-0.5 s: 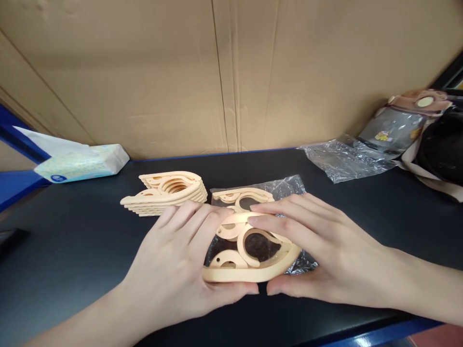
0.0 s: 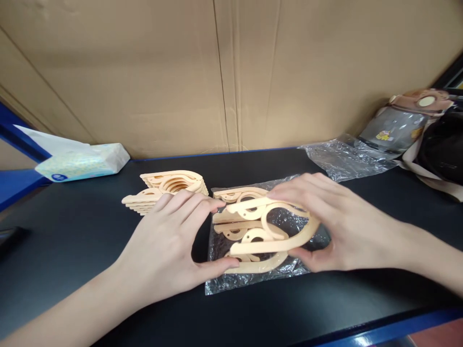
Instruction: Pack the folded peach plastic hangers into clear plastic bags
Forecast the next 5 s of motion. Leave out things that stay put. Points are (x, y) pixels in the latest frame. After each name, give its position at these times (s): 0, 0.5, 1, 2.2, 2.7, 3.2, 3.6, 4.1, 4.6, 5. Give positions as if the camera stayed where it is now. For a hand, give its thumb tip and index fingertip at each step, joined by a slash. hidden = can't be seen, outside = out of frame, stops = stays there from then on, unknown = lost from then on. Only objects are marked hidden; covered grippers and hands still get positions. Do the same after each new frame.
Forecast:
folded peach plastic hanger: (275, 227) (350, 207) (306, 238) (256, 247) (253, 247) stops
left hand: (236, 255)/(223, 208) (204, 247)/(201, 238) (205, 269)/(198, 264) (208, 274)/(198, 280) (209, 269)/(206, 278) (203, 279)/(202, 283) (211, 271)/(201, 278) (206, 229)/(203, 236) (196, 255)/(198, 268) (199, 266)/(189, 280)
right hand: (294, 241)/(271, 200) (361, 217)/(345, 180) (333, 252)/(303, 205) (299, 267)/(269, 214) (292, 263)/(263, 211) (287, 260)/(264, 213) (287, 251)/(267, 215) stops

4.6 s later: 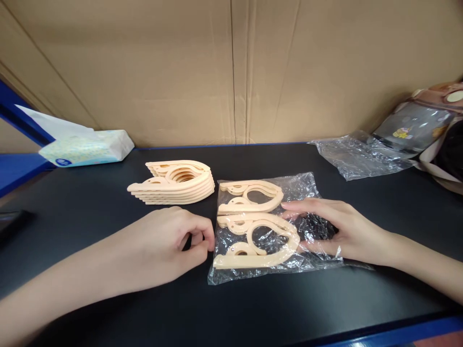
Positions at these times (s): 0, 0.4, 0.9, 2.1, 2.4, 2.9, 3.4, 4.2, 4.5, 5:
folded peach plastic hanger: (174, 175) (174, 175) (174, 175) (174, 175) (177, 175) (223, 202) (266, 253) (303, 222) (359, 189) (330, 211)
left hand: (203, 246)/(205, 259) (206, 257)/(195, 272) (201, 231)/(200, 238) (188, 189)/(185, 154) (185, 191)/(183, 159) (227, 225)/(228, 173) (277, 285)/(272, 205) (246, 251)/(246, 190) (228, 222)/(239, 196) (224, 221)/(244, 209)
right hand: (300, 246)/(280, 208) (298, 247)/(279, 207) (299, 244)/(286, 194) (321, 198)/(306, 172) (319, 197)/(307, 173) (328, 203)/(321, 181) (288, 292)/(276, 224) (323, 240)/(317, 193) (372, 205)/(372, 168) (347, 222)/(338, 188)

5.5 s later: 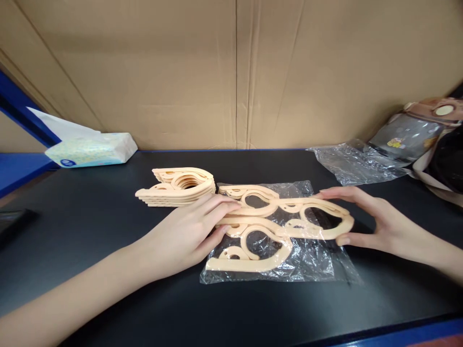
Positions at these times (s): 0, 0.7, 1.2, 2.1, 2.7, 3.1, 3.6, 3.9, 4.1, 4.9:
folded peach plastic hanger: (251, 247) (251, 247) (251, 247) (251, 247) (251, 247) (251, 247) (251, 247) (251, 247) (251, 247) (243, 242)
folded peach plastic hanger: (313, 218) (273, 217) (256, 217) (251, 216) (256, 215) stops
clear plastic bag with hangers: (276, 235) (274, 235) (273, 233) (274, 233) (281, 232) (282, 230) (280, 230) (273, 228) (269, 225) (260, 223)
left hand: (226, 225)/(242, 210) (221, 216)/(223, 207) (220, 211)/(222, 208) (220, 213)/(227, 202) (248, 250)/(258, 209) (293, 262)/(294, 221) (310, 280)/(302, 221) (320, 263)/(327, 237) (350, 275)/(388, 271) (308, 295)/(301, 278)
right hand: (330, 234)/(320, 196) (297, 236)/(287, 190) (284, 230)/(277, 189) (276, 233)/(270, 189) (306, 197)/(305, 175) (298, 187)/(286, 167) (287, 182)/(273, 169) (294, 174)/(276, 162) (297, 185)/(280, 159) (272, 173)/(272, 180)

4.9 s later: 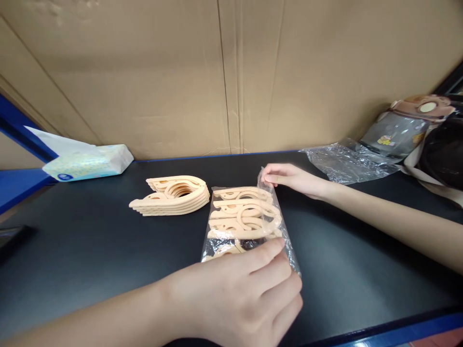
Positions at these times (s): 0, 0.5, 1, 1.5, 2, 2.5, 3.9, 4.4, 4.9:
folded peach plastic hanger: (231, 249) (245, 242) (242, 243) (241, 242) (250, 231) hidden hidden hidden hidden
folded peach plastic hanger: (245, 219) (238, 211) (236, 209) (237, 210) (241, 200) (251, 165) stops
clear plastic bag with hangers: (249, 228) (238, 224) (236, 222) (237, 221) (242, 211) (253, 168) (264, 168) stops
clear plastic bag: (349, 162) (349, 162) (349, 162) (349, 162) (349, 162) (349, 162) (311, 279) (307, 269) (306, 274)
left hand: (295, 299)/(290, 282) (243, 266)/(256, 274) (237, 250)/(253, 245) (236, 254)/(252, 215) (244, 243)/(257, 211) (261, 185)/(261, 170) (241, 263)/(264, 246) (258, 345)/(264, 257) (252, 270)/(268, 247)
right hand: (263, 178)/(264, 184) (256, 185)/(260, 189) (254, 185)/(249, 184) (247, 192)/(250, 186) (251, 184)/(246, 186) (252, 151)/(251, 159) (264, 237)/(249, 215) (261, 239)/(244, 204) (255, 225)/(241, 201)

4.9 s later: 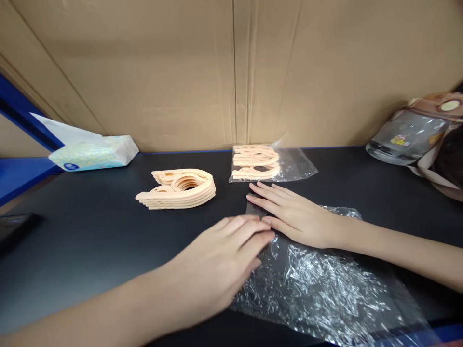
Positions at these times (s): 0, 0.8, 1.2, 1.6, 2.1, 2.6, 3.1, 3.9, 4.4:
clear plastic bag: (318, 275) (297, 247) (301, 250) (303, 251) (300, 252) (299, 255) (300, 254) (299, 251) (291, 245)
left hand: (262, 267)/(278, 245) (241, 257)/(244, 211) (236, 237)/(235, 218) (235, 257)/(237, 207) (228, 227)/(233, 203) (236, 232)/(233, 207) (243, 256)/(233, 207) (239, 294)/(239, 211) (248, 299)/(236, 204)
right hand: (264, 222)/(249, 197) (308, 203)/(317, 213) (309, 200)/(313, 210) (310, 202)/(314, 212) (309, 207)/(307, 209) (308, 210)/(305, 207) (308, 210)/(304, 207) (305, 211)/(299, 208) (258, 258)/(242, 241)

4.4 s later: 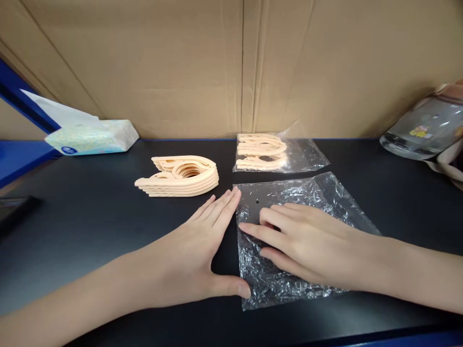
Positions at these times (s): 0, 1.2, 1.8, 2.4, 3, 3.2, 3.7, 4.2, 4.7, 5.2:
folded peach plastic hanger: (180, 172) (180, 172) (180, 172) (180, 172) (180, 172) (180, 172) (182, 169) (196, 168) (276, 247) (327, 196)
clear plastic bag: (307, 236) (297, 234) (304, 241) (305, 241) (297, 235) (294, 231) (293, 231) stops
left hand: (252, 290)/(241, 192) (241, 263)/(249, 200) (236, 297)/(246, 194) (234, 293)/(242, 193) (232, 244)/(248, 171) (203, 197)/(202, 135) (179, 178)/(181, 152) (199, 186)/(196, 146) (266, 266)/(275, 214) (245, 227)/(256, 177)
right hand: (263, 249)/(246, 231) (320, 211)/(348, 213) (303, 273)/(270, 214) (316, 277)/(280, 202) (352, 255)/(307, 200) (345, 247)/(306, 199) (338, 233)/(310, 202) (341, 196)/(331, 189) (297, 289)/(278, 225) (333, 220)/(316, 169)

